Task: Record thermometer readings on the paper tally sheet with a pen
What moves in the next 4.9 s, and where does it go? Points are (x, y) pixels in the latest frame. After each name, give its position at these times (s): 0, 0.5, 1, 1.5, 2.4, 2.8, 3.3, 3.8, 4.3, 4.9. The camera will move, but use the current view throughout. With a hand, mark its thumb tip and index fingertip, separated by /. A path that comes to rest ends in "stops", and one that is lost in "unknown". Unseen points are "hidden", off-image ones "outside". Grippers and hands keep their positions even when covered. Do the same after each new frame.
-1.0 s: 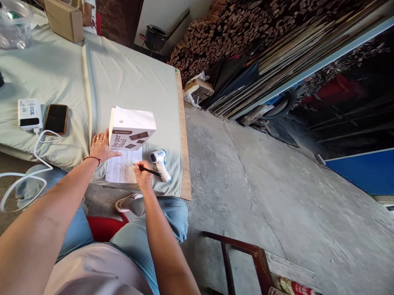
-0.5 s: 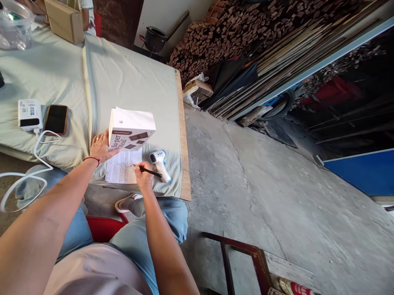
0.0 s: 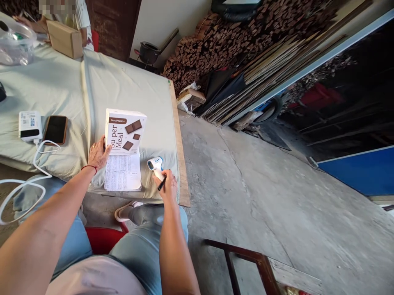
black pen: (162, 184) (160, 164) (149, 158) (158, 169) (149, 182) stops
white and blue infrared thermometer: (158, 167) (143, 140) (134, 137) (142, 145) (156, 171) stops
left hand: (111, 145)/(106, 136) (106, 144)/(103, 135) (107, 144)/(102, 136) (114, 150)/(105, 137) (120, 163)/(108, 138) stops
right hand: (156, 175)/(160, 175) (146, 149)/(148, 153) (135, 143)/(140, 149) (144, 154)/(148, 158) (135, 174)/(134, 175) stops

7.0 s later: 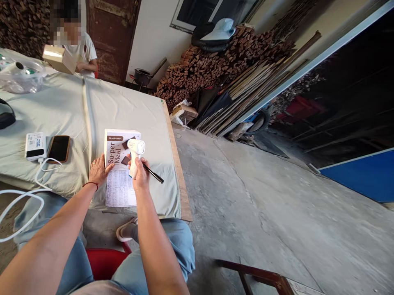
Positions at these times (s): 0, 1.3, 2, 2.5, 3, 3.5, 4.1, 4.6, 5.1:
black pen: (153, 173) (150, 195) (149, 196) (150, 196) (150, 195) (150, 195) (150, 196) (163, 206) (168, 187)
white and blue infrared thermometer: (135, 153) (156, 184) (156, 184) (156, 184) (156, 184) (156, 184) (156, 184) (155, 181) (150, 167)
white Super Meal box: (121, 149) (130, 153) (130, 153) (130, 153) (130, 153) (130, 153) (130, 153) (131, 151) (123, 148)
left hand: (112, 163)/(104, 154) (123, 180)/(109, 153) (123, 180)/(110, 153) (123, 180)/(110, 153) (123, 180)/(110, 153) (123, 180)/(110, 153) (122, 179)/(111, 153) (118, 168)/(110, 155) (109, 160)/(106, 154)
right hand: (136, 158)/(140, 162) (134, 190)/(134, 191) (133, 191)/(133, 192) (134, 190)/(134, 191) (134, 190)/(134, 191) (135, 190)/(135, 191) (136, 190)/(136, 191) (155, 188)/(153, 186) (151, 175)/(154, 175)

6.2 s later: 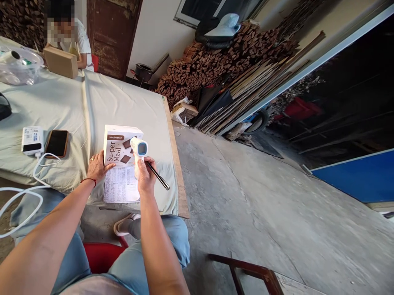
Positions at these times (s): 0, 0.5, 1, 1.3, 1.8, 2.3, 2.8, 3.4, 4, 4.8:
black pen: (157, 175) (159, 200) (151, 190) (155, 192) (147, 191) (148, 191) (148, 192) (149, 192) (150, 194) (164, 176)
white and blue infrared thermometer: (139, 152) (154, 182) (154, 182) (154, 182) (154, 182) (154, 182) (154, 182) (154, 182) (154, 182) (153, 152)
white Super Meal box: (122, 146) (127, 150) (129, 150) (129, 150) (129, 150) (129, 150) (129, 150) (129, 150) (129, 150) (121, 138)
left hand: (114, 163)/(104, 151) (119, 170)/(108, 151) (120, 174)/(109, 151) (120, 174)/(109, 150) (120, 174)/(109, 149) (120, 174)/(109, 150) (120, 174)/(109, 149) (119, 174)/(109, 151) (116, 168)/(110, 151) (108, 150)/(104, 142)
right hand: (141, 160)/(144, 161) (155, 187)/(156, 185) (136, 187)/(133, 185) (141, 186)/(140, 186) (134, 187)/(134, 189) (134, 187)/(134, 190) (135, 187)/(134, 190) (136, 187)/(136, 190) (139, 187)/(138, 189) (152, 161)/(152, 164)

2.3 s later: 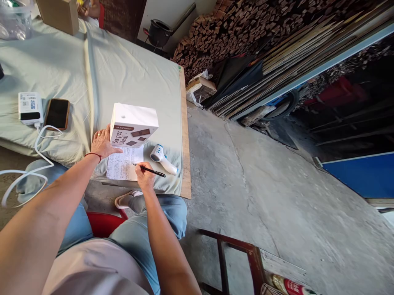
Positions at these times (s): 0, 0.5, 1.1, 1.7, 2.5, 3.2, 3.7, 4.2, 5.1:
black pen: (151, 170) (151, 170) (152, 171) (153, 172) (171, 155) (165, 160) (161, 163) (163, 170) (149, 165)
white and blue infrared thermometer: (162, 159) (162, 159) (162, 159) (162, 159) (163, 126) (162, 136) (161, 141) (169, 156) (169, 156)
white Super Meal box: (134, 125) (134, 125) (134, 125) (133, 125) (126, 111) (125, 111) (126, 114) (129, 121) (130, 121)
left hand: (122, 151)/(112, 125) (122, 151)/(112, 124) (122, 151)/(111, 126) (119, 145)/(112, 126) (110, 125)/(106, 116) (111, 125)/(106, 116) (112, 127)/(106, 117) (120, 140)/(112, 121) (120, 146)/(112, 124)
right hand: (137, 165)/(137, 167) (137, 165)/(137, 168) (139, 165)/(138, 168) (141, 165)/(140, 167) (159, 137)/(158, 142) unknown

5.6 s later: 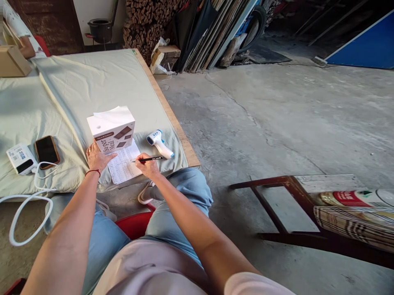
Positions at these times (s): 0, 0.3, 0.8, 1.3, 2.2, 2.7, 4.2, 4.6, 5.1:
black pen: (148, 159) (149, 159) (150, 160) (150, 160) (151, 159) (156, 168) (139, 144) (161, 160) (156, 163)
white and blue infrared thermometer: (159, 143) (159, 143) (159, 143) (159, 143) (159, 143) (159, 143) (122, 128) (154, 145) (159, 148)
white Super Meal box: (112, 130) (112, 130) (112, 130) (112, 130) (112, 130) (111, 127) (104, 127) (111, 130) (111, 130)
left hand: (115, 155)/(99, 140) (115, 155)/(99, 140) (115, 154)/(99, 140) (115, 154)/(99, 140) (114, 154)/(99, 140) (107, 147)/(94, 136) (107, 148)/(94, 137) (111, 150)/(96, 140) (117, 156)/(97, 139)
right hand: (136, 161)/(137, 163) (136, 161)/(137, 163) (136, 162)/(137, 164) (137, 161)/(138, 163) (138, 160)/(139, 163) (150, 151)/(147, 150) (124, 135)/(131, 135) (156, 150)/(158, 149) (140, 164)/(139, 165)

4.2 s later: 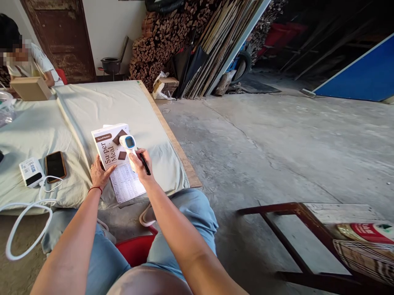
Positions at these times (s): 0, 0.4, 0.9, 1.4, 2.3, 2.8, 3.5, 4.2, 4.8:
black pen: (144, 163) (165, 180) (160, 182) (154, 184) (155, 183) (156, 183) (156, 184) (157, 184) (169, 178)
white and blue infrared thermometer: (129, 147) (158, 164) (163, 167) (163, 167) (163, 167) (163, 167) (163, 167) (163, 167) (159, 164)
left hand: (114, 164)/(101, 153) (117, 166)/(103, 156) (122, 173)/(104, 155) (121, 172)/(103, 154) (121, 173)/(103, 154) (121, 172)/(103, 154) (120, 173)/(103, 153) (120, 171)/(104, 154) (105, 161)/(100, 154)
right hand: (131, 154)/(137, 154) (160, 169)/(162, 169) (144, 182)/(143, 183) (141, 184)/(141, 186) (142, 183)/(142, 184) (143, 183)/(143, 185) (142, 182)/(143, 184) (144, 182)/(145, 184) (159, 170)/(164, 169)

